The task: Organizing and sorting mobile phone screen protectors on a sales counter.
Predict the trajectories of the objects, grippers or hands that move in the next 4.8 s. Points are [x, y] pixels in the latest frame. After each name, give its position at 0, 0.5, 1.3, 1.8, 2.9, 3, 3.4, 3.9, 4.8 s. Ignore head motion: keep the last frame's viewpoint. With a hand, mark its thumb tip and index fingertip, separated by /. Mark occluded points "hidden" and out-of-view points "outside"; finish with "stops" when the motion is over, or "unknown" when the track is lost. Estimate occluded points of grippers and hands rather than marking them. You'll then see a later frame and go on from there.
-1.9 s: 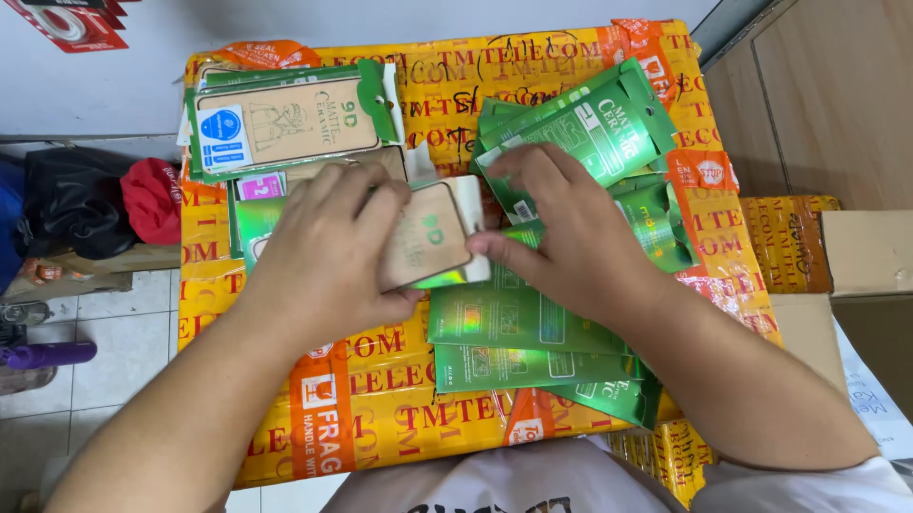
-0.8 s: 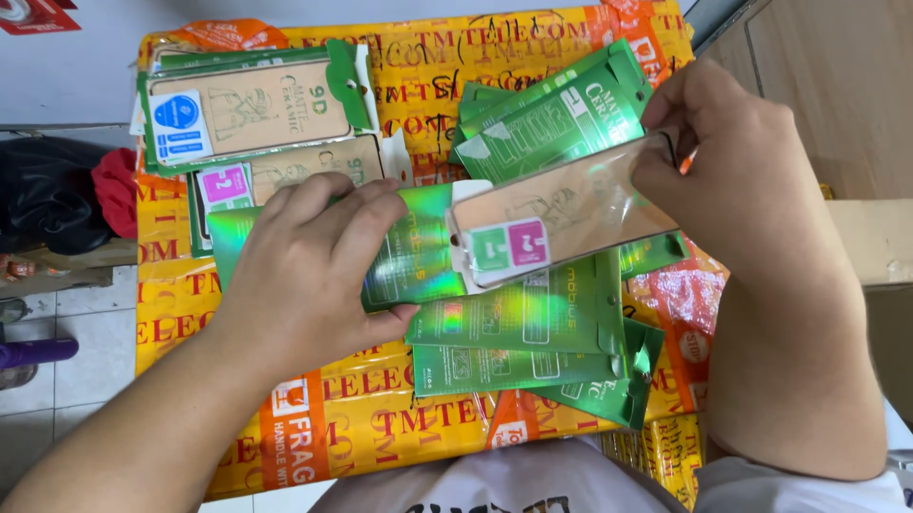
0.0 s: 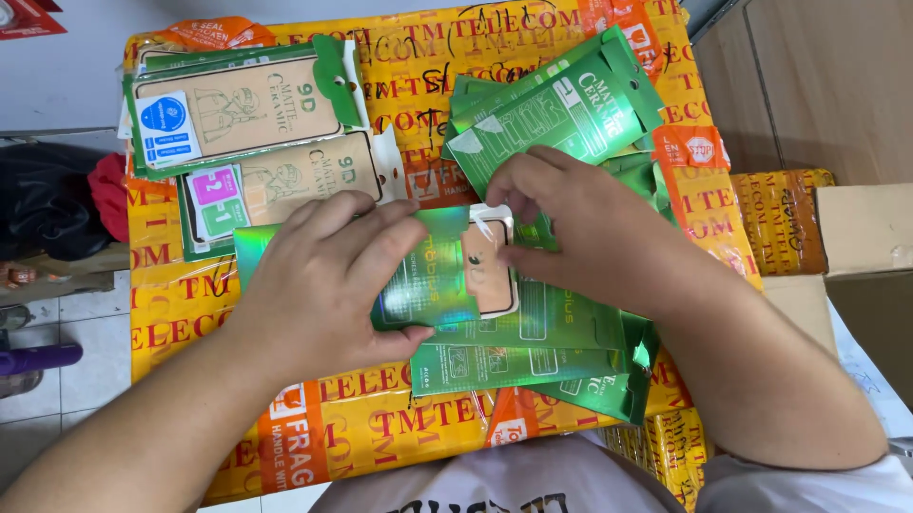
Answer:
green holographic Mobius sleeve: [374, 274] [378, 272] [368, 276] [419, 307] [425, 308] [425, 309] [414, 347] stops
screen protector with pink and green wipes: [285, 184] [285, 184] [285, 184] [264, 188] [293, 214] [293, 219] [308, 187] [384, 239] [519, 170]
green Matte Ceramic sleeve: [288, 195] [288, 195] [288, 195] [276, 195] [295, 219] [295, 224] [279, 196] [339, 237] [324, 223]
left hand: [418, 334]/[415, 229] [421, 331]/[417, 233] [421, 339]/[422, 239] [340, 232]/[323, 159] [355, 261]/[345, 165] [359, 266]/[333, 167] [371, 233]/[338, 142] [427, 284]/[388, 201] [402, 257]/[340, 171]
right hand: [506, 262]/[496, 206] [533, 248]/[503, 206] [454, 266]/[464, 208] [464, 274]/[470, 217] [456, 263]/[454, 219] [456, 262]/[451, 220] [447, 252]/[434, 199] [465, 234]/[492, 213] [611, 157]/[638, 170]

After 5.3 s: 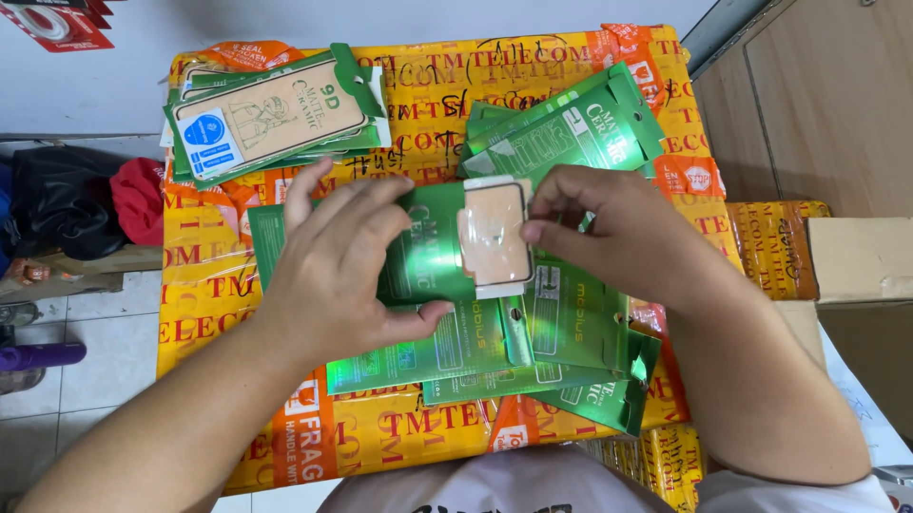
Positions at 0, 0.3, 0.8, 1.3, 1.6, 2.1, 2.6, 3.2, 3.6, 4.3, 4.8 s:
green Matte Ceramic sleeve: [388, 247] [379, 248] [379, 248] [370, 256] [372, 256] [407, 285] [393, 304] [407, 305] stops
screen protector with blue sticker: [271, 120] [271, 120] [271, 120] [271, 120] [271, 120] [271, 120] [267, 120] [379, 173] [425, 197] [539, 129] [595, 120]
green holographic Mobius sleeve: [278, 115] [278, 115] [278, 115] [278, 115] [278, 115] [278, 115] [275, 117] [386, 167] [420, 196] [408, 161] [394, 153]
left hand: [444, 306]/[405, 221] [444, 303]/[409, 227] [439, 306]/[409, 226] [442, 321]/[430, 241] [443, 321]/[432, 241] [449, 327]/[418, 209] [295, 179]/[222, 98] [352, 218]/[305, 115] [392, 249]/[349, 128] [387, 223]/[302, 126] [378, 213]/[280, 127]
right hand: [525, 233]/[541, 225] [481, 243]/[518, 212] [509, 240]/[478, 181] [468, 259]/[472, 208] [464, 260]/[473, 208] [478, 274]/[479, 229] [466, 293]/[458, 237] [479, 224]/[503, 131] [551, 188]/[528, 159] [608, 114]/[641, 97] [667, 99]/[693, 87]

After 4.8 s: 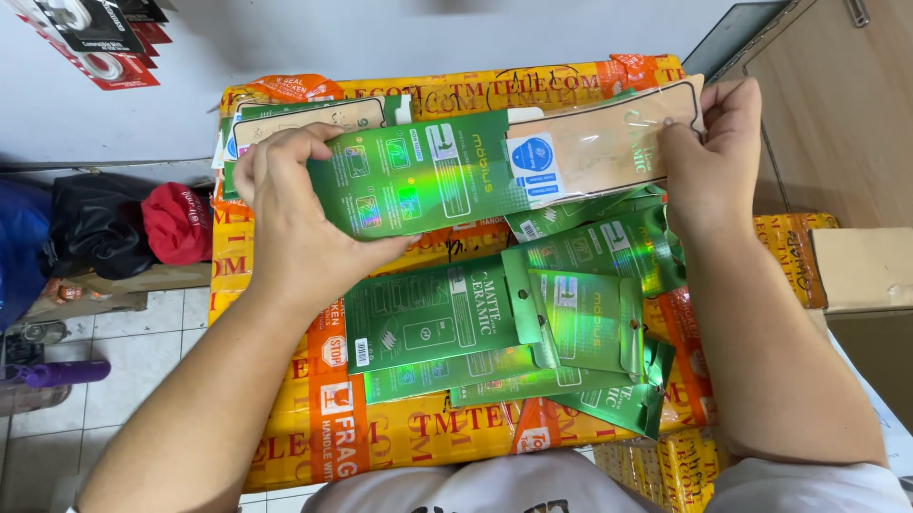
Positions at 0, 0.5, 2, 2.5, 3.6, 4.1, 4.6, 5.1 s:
screen protector with blue sticker: [605, 143] [562, 175] [566, 179] hidden hidden hidden hidden hidden
green holographic Mobius sleeve: [421, 174] [463, 195] [472, 204] [459, 209] [479, 212] [461, 293] [421, 307] [421, 307]
left hand: [403, 229]/[320, 151] [440, 252]/[371, 170] [448, 271]/[396, 186] [429, 279]/[414, 168] [443, 289]/[423, 170] [407, 223]/[382, 164] [354, 174]/[335, 132] [320, 149]/[330, 117]
right hand: [672, 123]/[698, 112] [580, 162]/[566, 142] [558, 195]/[571, 170] [545, 212]/[567, 175] [558, 210]/[563, 196] [543, 261]/[552, 226] [539, 233]/[543, 224] [537, 230]/[540, 225]

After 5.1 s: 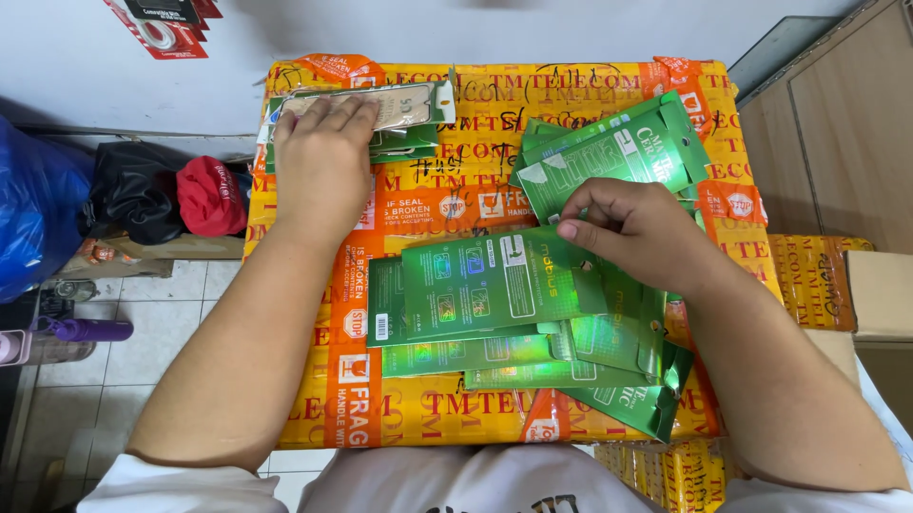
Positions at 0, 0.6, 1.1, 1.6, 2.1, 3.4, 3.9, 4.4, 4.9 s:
screen protector with pink and green wipes: [357, 111] [465, 159] [492, 229] [486, 212] [525, 195] [582, 161] [547, 203] hidden hidden
green holographic Mobius sleeve: [362, 114] [483, 170] [512, 198] [501, 173] [485, 169] [455, 196] [461, 209] [470, 208] [463, 222]
left hand: [359, 135]/[372, 104] [454, 192]/[480, 163] [482, 267]/[502, 143] [470, 263]/[467, 142] [474, 243]/[452, 142] [449, 261]/[419, 161] [447, 271]/[426, 173] [443, 272]/[425, 176] [443, 289]/[441, 196]
right hand: [566, 232]/[568, 227] [622, 173]/[581, 148] [580, 235]/[570, 162] [581, 216]/[617, 134] [599, 205]/[628, 137] [645, 169]/[658, 116] [571, 205]/[582, 191] [574, 198]/[563, 164] [550, 218]/[569, 166]

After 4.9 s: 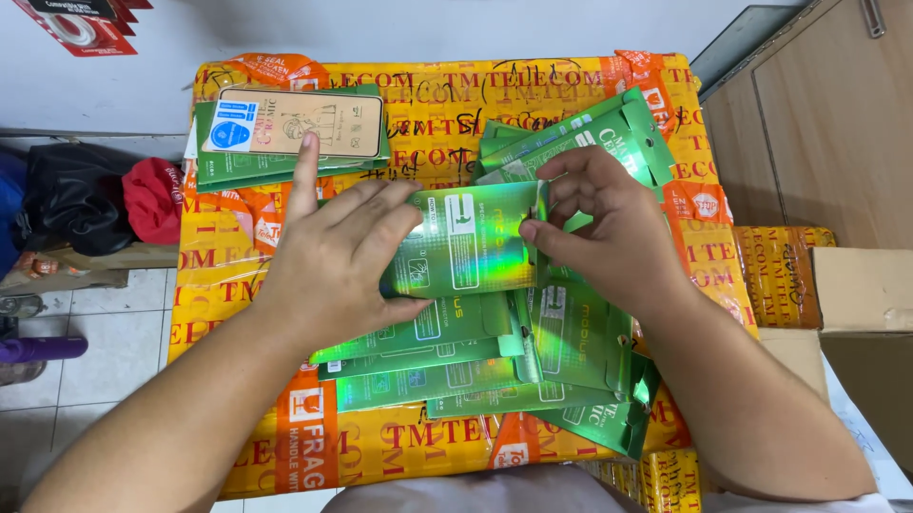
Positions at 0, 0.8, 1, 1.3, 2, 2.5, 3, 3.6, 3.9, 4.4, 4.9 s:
green holographic Mobius sleeve: [435, 241] [446, 272] [439, 280] [433, 282] [426, 282] [514, 313] stops
screen protector with blue sticker: [295, 123] [295, 123] [289, 134] [294, 134] [317, 151] [386, 167] [464, 262] [465, 238] [465, 224] [544, 173] [618, 181]
green holographic Mobius sleeve: [292, 137] [292, 137] [292, 137] [288, 134] [310, 139] [370, 144] [454, 232] [473, 210] [465, 201] [435, 209] [420, 194]
left hand: [420, 307]/[411, 215] [434, 331]/[430, 206] [335, 195]/[338, 126] [308, 176]/[306, 127] [349, 198]/[261, 93] [392, 216]/[319, 96] [450, 300]/[423, 191] [441, 284]/[412, 186] [446, 270]/[398, 170] [431, 265]/[377, 170] [420, 259]/[354, 164]
right hand: [527, 230]/[544, 175] [522, 260]/[530, 213] [516, 253]/[522, 210] [514, 251]/[517, 216] [515, 248]/[515, 216] [529, 209]/[550, 151] [531, 236]/[525, 186] [521, 253]/[564, 199] [539, 229]/[553, 171] [609, 165]/[640, 141] [679, 153]/[707, 126]

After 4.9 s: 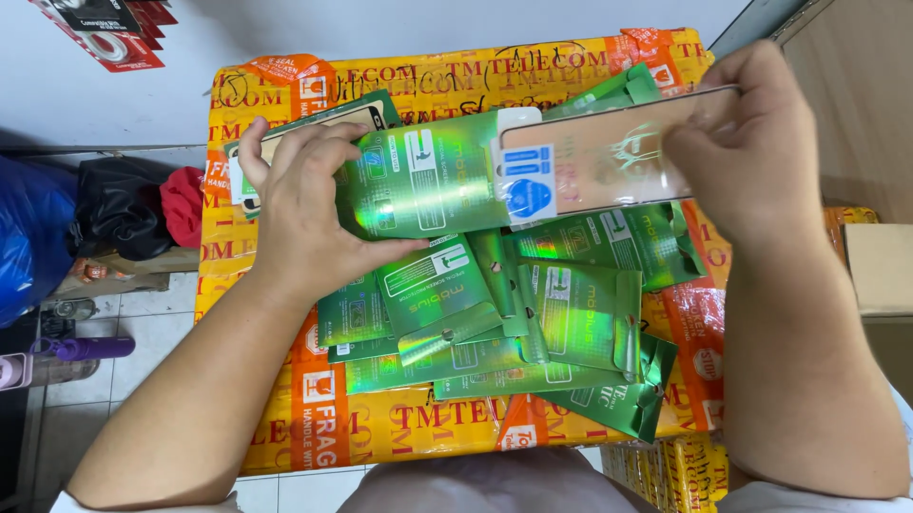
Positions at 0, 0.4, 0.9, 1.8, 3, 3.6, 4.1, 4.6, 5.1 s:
screen protector with blue sticker: [616, 157] [545, 183] [543, 195] [511, 226] hidden hidden hidden hidden hidden
green holographic Mobius sleeve: [421, 178] [418, 184] [413, 189] [434, 221] [435, 229] [442, 229] [437, 232] [446, 225] [444, 220]
black-edged screen protector on green sleeve: [314, 150] [314, 150] [314, 150] [314, 150] [314, 150] [314, 150] [314, 150] [314, 150] [337, 160]
left hand: [426, 245]/[357, 152] [425, 249]/[361, 157] [415, 249]/[358, 155] [425, 281]/[386, 178] [437, 291]/[400, 194] [442, 291]/[409, 194] [440, 288]/[407, 194] [431, 284]/[402, 165] [358, 208]/[311, 111]
right hand: [680, 127]/[707, 98] [597, 154]/[600, 136] [625, 165]/[629, 148] [513, 212]/[545, 170] [508, 223]/[534, 186] [516, 229]/[535, 189] [508, 229]/[528, 192] [510, 222]/[508, 183] [512, 233]/[507, 192]

